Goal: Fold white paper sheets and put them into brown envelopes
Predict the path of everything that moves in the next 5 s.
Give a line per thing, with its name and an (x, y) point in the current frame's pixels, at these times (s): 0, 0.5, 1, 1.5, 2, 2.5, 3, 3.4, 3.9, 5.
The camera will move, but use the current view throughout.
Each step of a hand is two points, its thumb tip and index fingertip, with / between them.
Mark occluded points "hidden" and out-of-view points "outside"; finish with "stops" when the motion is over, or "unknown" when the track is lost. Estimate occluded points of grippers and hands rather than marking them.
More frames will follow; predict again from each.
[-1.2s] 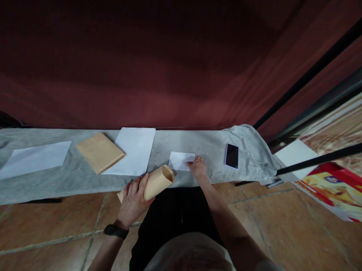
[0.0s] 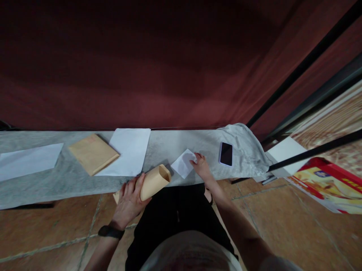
brown envelope: (145, 185) (146, 184) (149, 181) (148, 184) (157, 182) (163, 182) (166, 179) (167, 177) (172, 163) (175, 154)
small folded white paper: (184, 163) (185, 162) (178, 167) (183, 173) (182, 178) (180, 177) (183, 173) (187, 172) hidden hidden
left hand: (148, 195)/(144, 174) (149, 195)/(142, 174) (153, 189)/(142, 172) (153, 191)/(143, 173) (165, 193)/(150, 171) (171, 192)/(158, 170) (168, 188)/(163, 167) (169, 187)/(166, 165) (162, 179)/(146, 168) (168, 167)/(167, 158)
right hand: (191, 162)/(193, 154) (194, 157)/(195, 158) (195, 167)/(192, 167) (199, 169)/(196, 173) (188, 174)/(187, 183) (182, 180)/(178, 181) (185, 176)/(184, 177) (188, 174)/(187, 173) (189, 171)/(190, 170) (185, 169)/(179, 165)

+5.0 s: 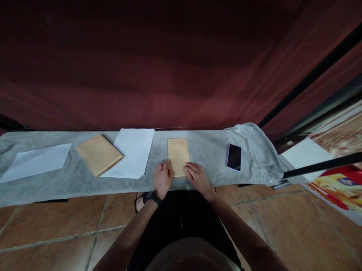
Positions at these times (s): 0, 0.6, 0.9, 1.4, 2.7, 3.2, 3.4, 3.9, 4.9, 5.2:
left hand: (171, 170)/(170, 160) (186, 153)/(187, 146) (184, 168)/(186, 158) (176, 179)/(179, 172) (180, 190)/(177, 176) (178, 191)/(180, 175) (180, 191)/(180, 176) (183, 189)/(180, 175) (189, 148)/(189, 139) (185, 161)/(185, 152)
right hand: (189, 173)/(183, 169) (190, 174)/(184, 168) (191, 173)/(185, 169) (186, 177)/(185, 173) (192, 182)/(189, 173) (179, 188)/(178, 176) (181, 187)/(180, 176) (187, 186)/(184, 175) stops

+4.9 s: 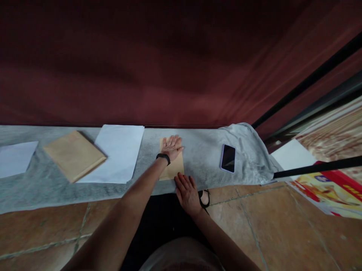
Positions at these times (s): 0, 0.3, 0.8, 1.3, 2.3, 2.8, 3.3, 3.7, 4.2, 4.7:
brown envelope: (172, 160) (172, 158) (172, 160) (172, 161) (181, 157) (176, 160) (176, 162) (176, 158) stops
left hand: (182, 149)/(183, 139) (177, 164)/(177, 154) (178, 193)/(176, 177) (165, 185)/(162, 174) (175, 174)/(173, 169) (171, 172)/(170, 164) (187, 152)/(187, 142) (187, 166)/(187, 156) (183, 193)/(185, 181) (184, 193)/(189, 180)

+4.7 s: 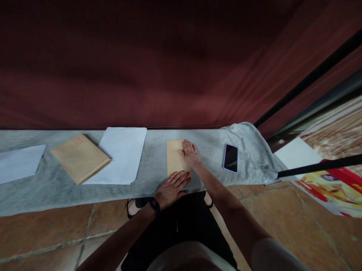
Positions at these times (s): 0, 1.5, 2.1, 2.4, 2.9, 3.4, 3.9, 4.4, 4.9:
brown envelope: (178, 159) (178, 158) (179, 157) (178, 158) (179, 158) (192, 145) (206, 149) stops
left hand: (187, 193)/(191, 180) (190, 172)/(190, 160) (187, 174)/(189, 163) (181, 190)/(186, 176) (181, 191)/(185, 177) (177, 184)/(177, 169) (178, 185)/(179, 173) (141, 173)/(128, 166) (126, 174)/(128, 172)
right hand: (180, 151)/(183, 142) (188, 191)/(186, 180) (189, 189)/(186, 178) (190, 188)/(187, 177) (192, 174)/(191, 171) (204, 163)/(204, 161) (217, 165)/(217, 162) (194, 174)/(194, 165) (189, 177)/(190, 167)

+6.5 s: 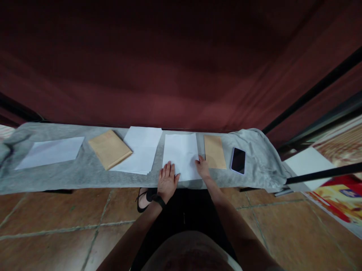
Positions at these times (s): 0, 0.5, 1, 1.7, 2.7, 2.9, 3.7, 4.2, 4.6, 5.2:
left hand: (178, 175)/(174, 165) (175, 171)/(174, 162) (178, 167)/(174, 157) (180, 146)/(180, 139) (177, 160)/(179, 152) (174, 177)/(175, 166) (177, 180)/(176, 168) (182, 161)/(182, 152) (180, 145)/(180, 139) (178, 142)/(175, 136)
right hand: (197, 161)/(193, 157) (195, 162)/(197, 152) (184, 165)/(186, 156) (181, 143)/(181, 139) (181, 156)/(183, 148) (183, 173)/(186, 162) (189, 181)/(192, 169) (185, 161)/(184, 154) (183, 144)/(184, 139) (186, 139)/(192, 134)

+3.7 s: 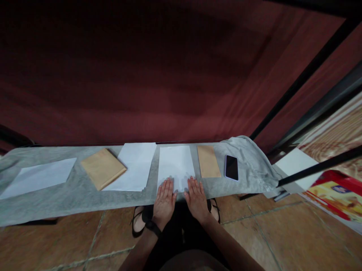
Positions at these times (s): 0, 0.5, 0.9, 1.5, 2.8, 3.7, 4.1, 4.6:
left hand: (174, 194)/(172, 181) (177, 174)/(177, 165) (175, 157)/(175, 151) (173, 155)/(170, 149) (178, 185)/(179, 174) (176, 186)/(178, 176) (179, 164)/(178, 157) (185, 157)/(186, 149)
right hand: (186, 193)/(188, 180) (181, 173)/(179, 166) (178, 156)/(178, 151) (180, 151)/(186, 146) (185, 183)/(187, 172) (179, 187)/(179, 177) stops

